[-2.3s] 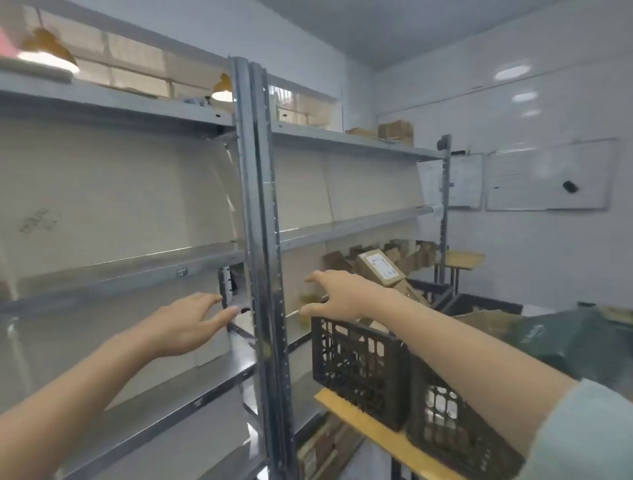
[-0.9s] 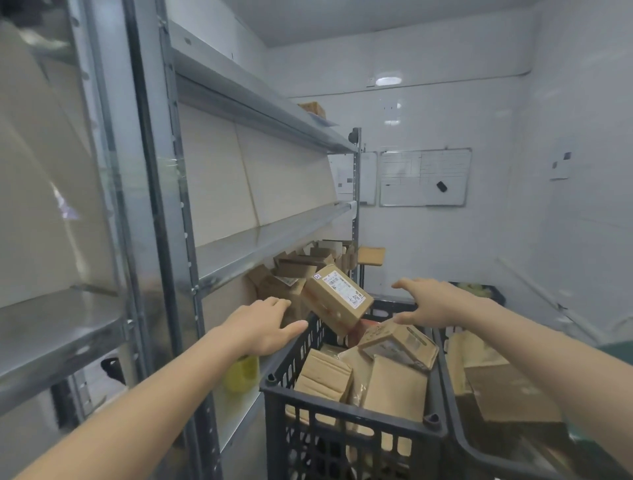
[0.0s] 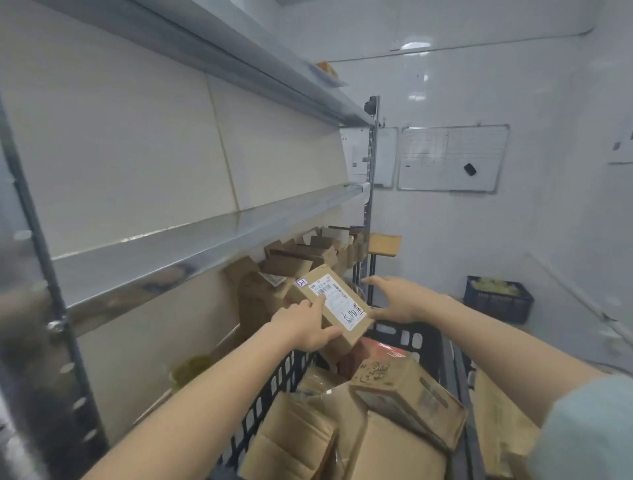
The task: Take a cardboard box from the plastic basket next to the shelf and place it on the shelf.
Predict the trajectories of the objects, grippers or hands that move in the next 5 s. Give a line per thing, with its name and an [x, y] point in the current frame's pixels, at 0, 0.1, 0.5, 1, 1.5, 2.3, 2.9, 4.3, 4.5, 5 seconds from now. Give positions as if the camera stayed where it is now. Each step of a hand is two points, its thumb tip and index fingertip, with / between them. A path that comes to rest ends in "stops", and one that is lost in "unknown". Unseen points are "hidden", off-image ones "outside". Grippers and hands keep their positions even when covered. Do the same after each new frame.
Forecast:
cardboard box with white label and 2-1 sticker: [331, 308] [332, 310] [326, 305] [327, 281] [306, 276] [255, 314] outside hidden hidden hidden
left hand: [343, 325]/[321, 289] [345, 323]/[322, 287] [345, 331]/[314, 290] [357, 308]/[310, 251] [316, 314]/[272, 250] [254, 404]/[184, 281] unknown
right hand: [364, 316]/[362, 278] [358, 311]/[351, 274] [351, 312]/[348, 279] [346, 298]/[347, 256] [324, 306]/[330, 237] [266, 347]/[297, 251] unknown

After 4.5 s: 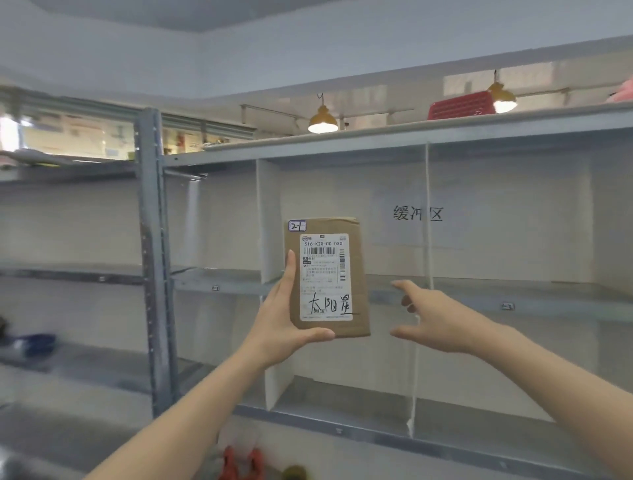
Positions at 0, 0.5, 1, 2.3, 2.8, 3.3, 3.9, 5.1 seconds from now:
cardboard box with white label and 2-1 sticker: [326, 277] [182, 259] [181, 244] [198, 343] [214, 359] [213, 359] [196, 346] hidden
left hand: [336, 334]/[290, 246] [196, 299]/[165, 238] [195, 275]/[168, 228] [198, 376]/[182, 332] [217, 387]/[200, 349] [215, 389]/[195, 350] [189, 331]/[190, 323] outside
right hand: [385, 327]/[390, 279] [225, 290]/[244, 249] [215, 271]/[231, 239] [209, 373]/[229, 342] [221, 383]/[229, 357] [221, 379]/[228, 355] [212, 337]/[223, 324] outside

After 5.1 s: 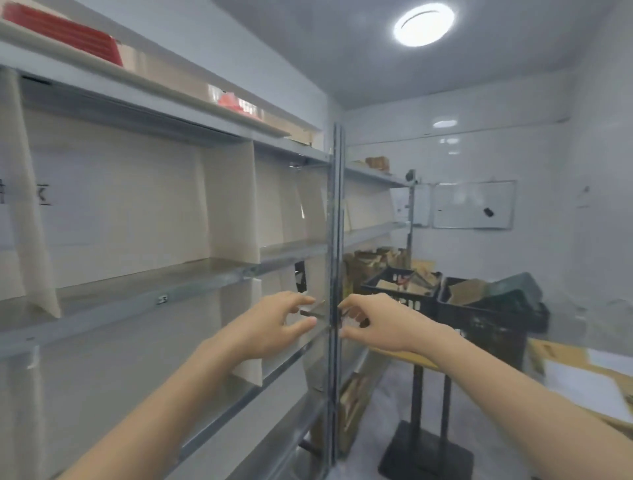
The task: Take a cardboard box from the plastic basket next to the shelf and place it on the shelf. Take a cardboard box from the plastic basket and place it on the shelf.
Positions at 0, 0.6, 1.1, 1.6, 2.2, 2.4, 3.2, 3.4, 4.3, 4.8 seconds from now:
cardboard box with blue-white label and 1-1 sticker: hidden [422, 278] [422, 278] [422, 278] [422, 278] [418, 277] [421, 253] [422, 253] [412, 241] [414, 242]
left hand: [318, 318]/[317, 297] [379, 269]/[384, 260] [403, 257]/[407, 250] [412, 258]/[414, 244] [416, 263]/[419, 252] [414, 261]/[418, 253] [416, 261]/[414, 237] [416, 260]/[413, 239] [408, 255]/[403, 231] [412, 250]/[406, 231]
right hand: [336, 329]/[335, 303] [386, 274]/[390, 260] [409, 257]/[413, 245] [423, 264]/[430, 251] [421, 272]/[426, 261] [419, 274]/[421, 262] [420, 236]/[420, 237] [420, 235]/[421, 235] [412, 242]/[422, 229] [416, 244]/[422, 231]

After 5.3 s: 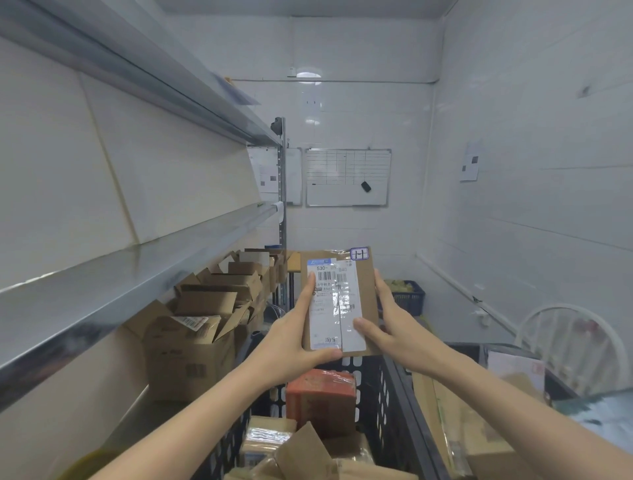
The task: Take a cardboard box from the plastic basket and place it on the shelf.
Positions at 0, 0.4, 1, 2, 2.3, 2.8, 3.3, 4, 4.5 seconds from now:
cardboard box with blue-white label and 1-1 sticker: [339, 302] [339, 300] [337, 300] [302, 359] hidden hidden hidden hidden hidden
left hand: [343, 351]/[315, 270] [344, 348]/[312, 269] [341, 347]/[311, 266] [294, 453]/[218, 279] unknown
right hand: [352, 319]/[370, 264] [352, 321]/[372, 261] [350, 328]/[373, 261] [390, 459]/[355, 317] unknown

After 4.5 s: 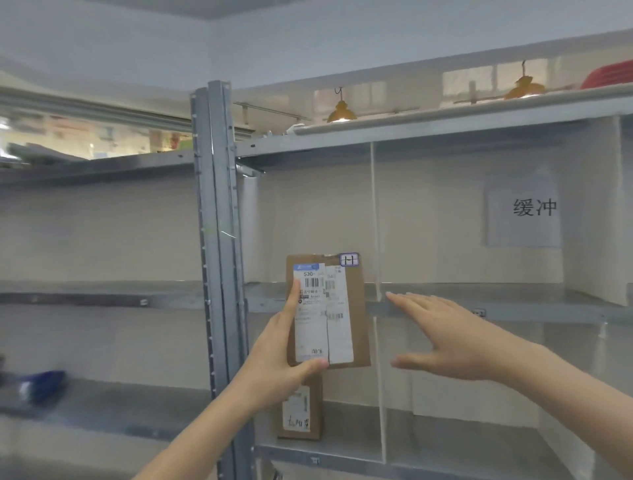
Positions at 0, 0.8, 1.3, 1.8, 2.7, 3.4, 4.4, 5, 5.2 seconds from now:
cardboard box with blue-white label and 1-1 sticker: [327, 311] [283, 250] [283, 261] [279, 261] [282, 257] hidden hidden hidden hidden
left hand: [331, 359]/[296, 277] [290, 277]/[271, 235] [289, 287]/[269, 244] [288, 287]/[259, 244] [387, 268]/[406, 227] outside unknown
right hand: [385, 353]/[381, 282] [308, 282]/[316, 247] [297, 287]/[305, 259] [299, 285]/[308, 258] [415, 266]/[431, 222] unknown

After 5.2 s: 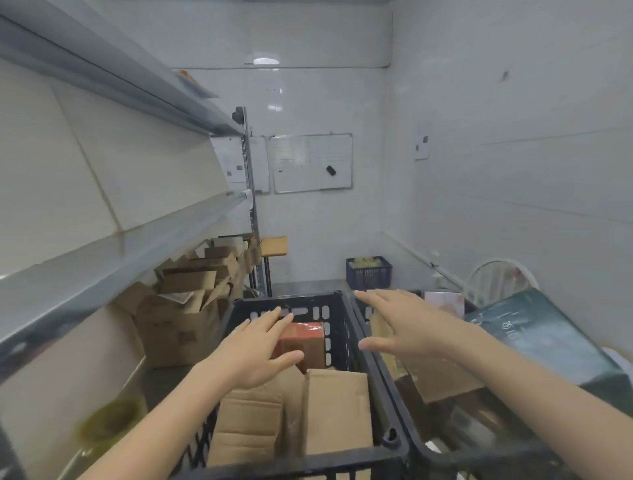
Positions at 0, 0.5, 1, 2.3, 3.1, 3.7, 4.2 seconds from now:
long taped cardboard box with 1-2 sticker: [337, 414] [337, 414] [337, 414] [306, 357] [296, 345] [300, 341] [288, 351]
left hand: [305, 349]/[296, 307] [305, 338]/[299, 308] [321, 383]/[309, 350] [287, 326]/[284, 318] [294, 312]/[261, 300] [293, 322]/[262, 297] [277, 337]/[269, 308]
right hand: [354, 339]/[350, 285] [334, 326]/[326, 285] [332, 375]/[318, 336] [324, 355]/[329, 300] [301, 344]/[303, 298] [307, 354]/[306, 311] [295, 370]/[300, 313]

